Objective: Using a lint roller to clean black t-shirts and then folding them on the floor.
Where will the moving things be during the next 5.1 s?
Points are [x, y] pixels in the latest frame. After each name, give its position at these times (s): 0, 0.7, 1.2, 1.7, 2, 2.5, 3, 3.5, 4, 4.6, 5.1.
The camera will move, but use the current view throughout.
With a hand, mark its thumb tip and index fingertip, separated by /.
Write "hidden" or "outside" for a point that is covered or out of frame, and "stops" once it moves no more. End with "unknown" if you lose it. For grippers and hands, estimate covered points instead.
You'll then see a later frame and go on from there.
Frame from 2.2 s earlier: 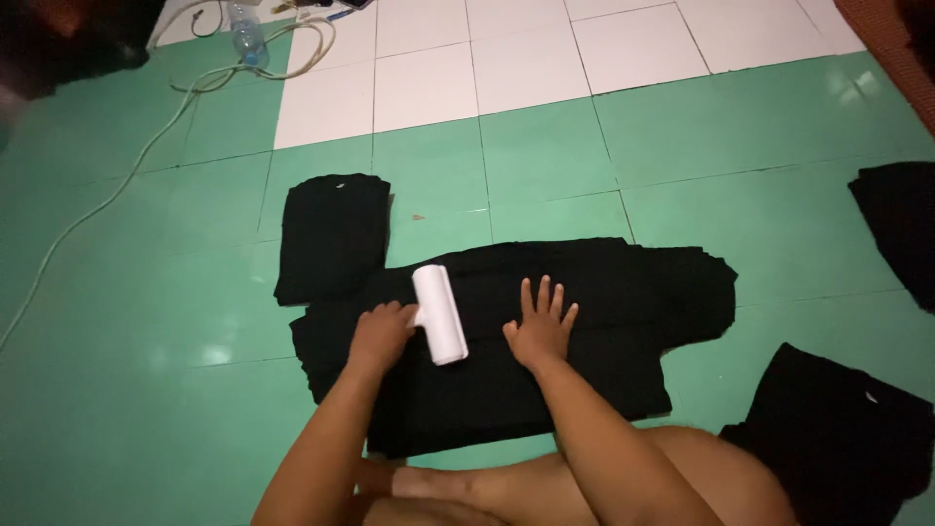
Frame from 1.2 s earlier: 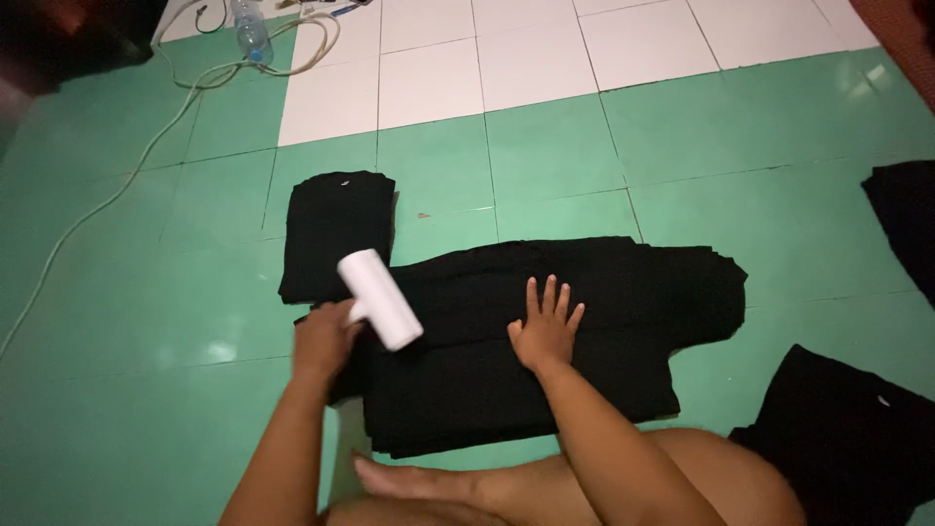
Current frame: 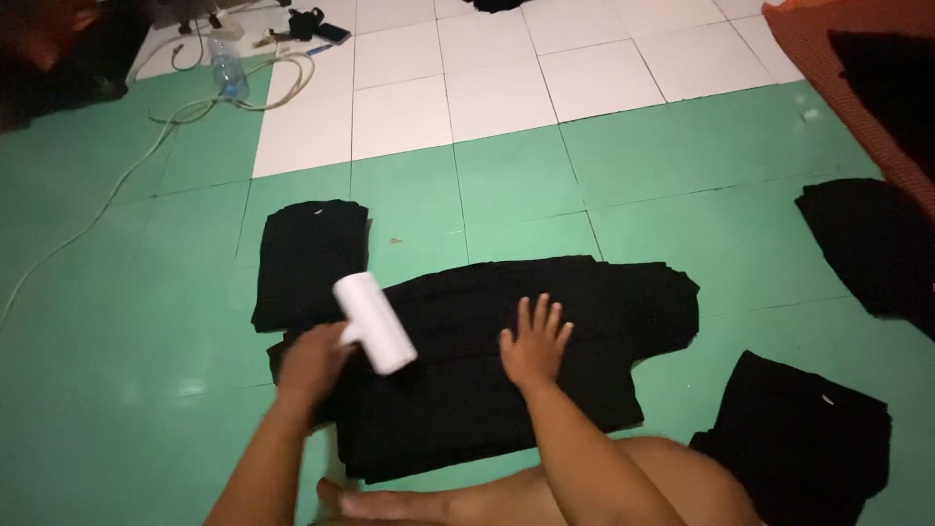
white lint roller: [371, 324] [461, 317] [330, 360] [469, 337] [423, 336] [334, 350] [456, 338] [347, 361] [423, 334] [372, 347] [363, 326]
left hand: [348, 348]/[349, 328] [433, 332]/[435, 315] [305, 385]/[304, 373] [442, 352]/[441, 336] [397, 355]/[397, 340] [306, 372]/[307, 364] [426, 355]/[426, 337] [318, 392]/[318, 376] [391, 358]/[397, 338] [340, 369]/[346, 350] [337, 357]/[338, 335]
right hand: [507, 333]/[526, 301] [548, 323]/[565, 298] stops

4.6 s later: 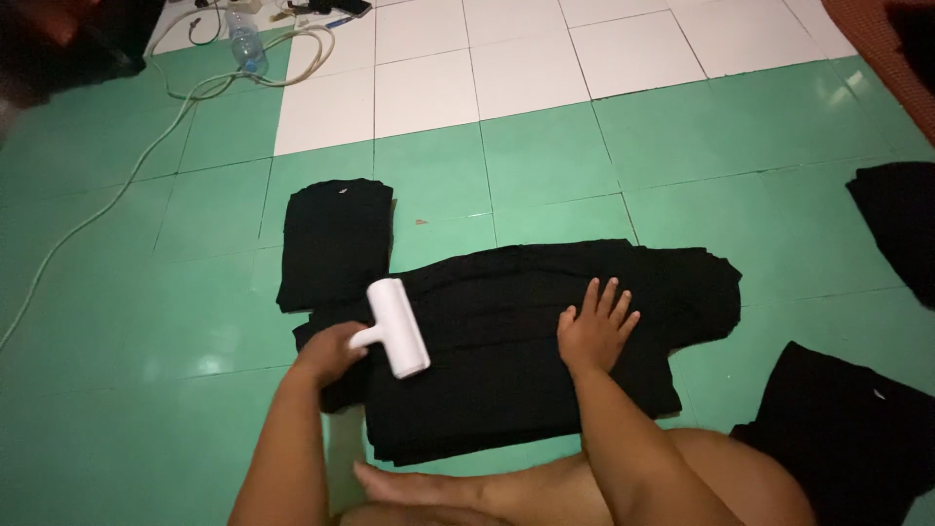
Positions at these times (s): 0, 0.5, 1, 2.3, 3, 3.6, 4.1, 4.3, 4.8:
white lint roller: [394, 330] [387, 308] [447, 312] [410, 325] [451, 314] [388, 329] [417, 311] [452, 322] [375, 344]
left hand: [363, 352]/[368, 333] [360, 339]/[361, 317] [418, 333]/[422, 313] [380, 346]/[386, 329] [421, 337]/[423, 313] [357, 357]/[358, 335] [387, 338]/[389, 316] [418, 343]/[423, 322] [345, 370]/[346, 350]

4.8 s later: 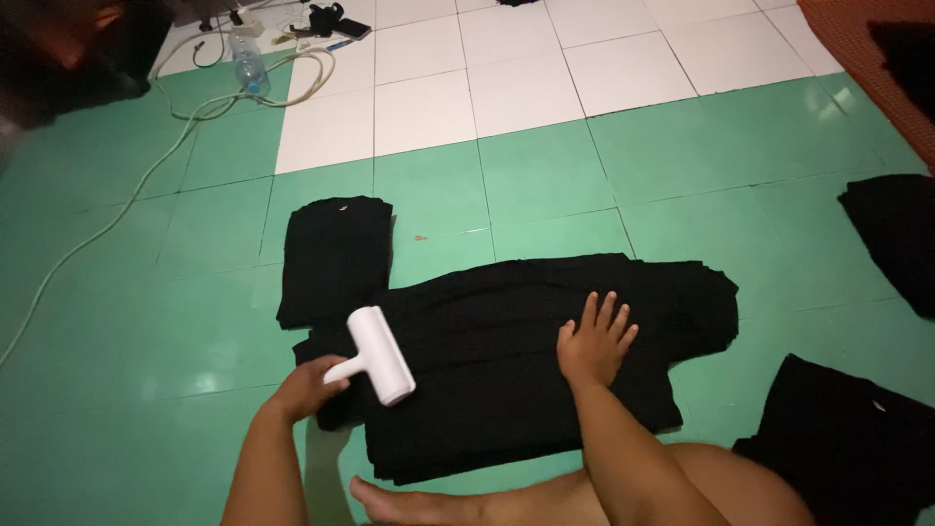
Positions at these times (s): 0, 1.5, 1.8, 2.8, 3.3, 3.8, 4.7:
white lint roller: [375, 358] [314, 402] [222, 412] [260, 429] stops
left hand: [346, 384]/[346, 364] [291, 434]/[295, 424] [229, 466]/[221, 453] [393, 336]/[397, 308] [405, 304]/[400, 296] [377, 309]/[373, 305] [374, 458]/[378, 447]
right hand: [572, 326]/[594, 299] [570, 323]/[595, 294] [571, 323]/[594, 294] [573, 313]/[593, 291] [581, 282]/[592, 263] [622, 279]/[619, 269] [662, 394]/[669, 397]

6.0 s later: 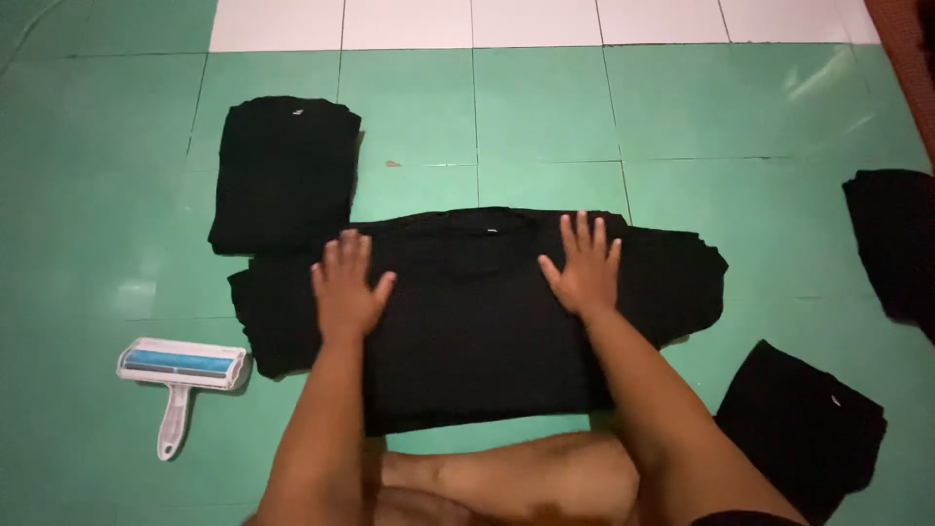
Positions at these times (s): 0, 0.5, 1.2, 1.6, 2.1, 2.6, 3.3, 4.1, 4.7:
left hand: [391, 276]/[364, 238] [315, 271]/[302, 255] [294, 281]/[292, 263] [287, 286]/[242, 304] [268, 286]/[244, 293] [409, 250]/[408, 233] [422, 231]/[419, 229] [391, 301]/[351, 273] [460, 294]/[456, 269]
right hand: [543, 258]/[565, 220] [644, 252]/[673, 231] [656, 250]/[679, 231] [672, 254]/[726, 253] [692, 259]/[704, 264] [579, 238]/[576, 224] [539, 230]/[540, 222] [547, 289]/[588, 255] [515, 289]/[519, 260]

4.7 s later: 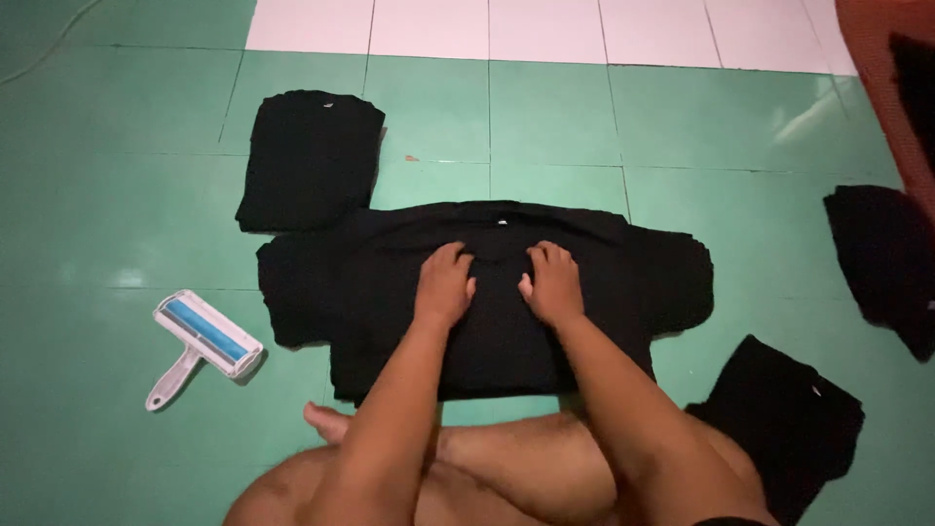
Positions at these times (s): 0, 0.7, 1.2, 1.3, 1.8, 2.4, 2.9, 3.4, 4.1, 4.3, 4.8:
left hand: [473, 282]/[470, 258] [492, 253]/[481, 220] [492, 253]/[480, 216] [480, 250]/[472, 216] [394, 267]/[364, 235] [388, 261]/[361, 229] [447, 282]/[423, 245] [397, 272]/[359, 246] [356, 270]/[323, 256] stops
right hand: [524, 279]/[529, 253] [502, 263]/[494, 218] [516, 254]/[531, 216] [521, 255]/[541, 219] [554, 277]/[573, 239] [562, 241]/[588, 210] [545, 273]/[569, 236] [593, 261]/[624, 238] [589, 235]/[620, 212] [527, 267]/[550, 229] [620, 244]/[645, 230]

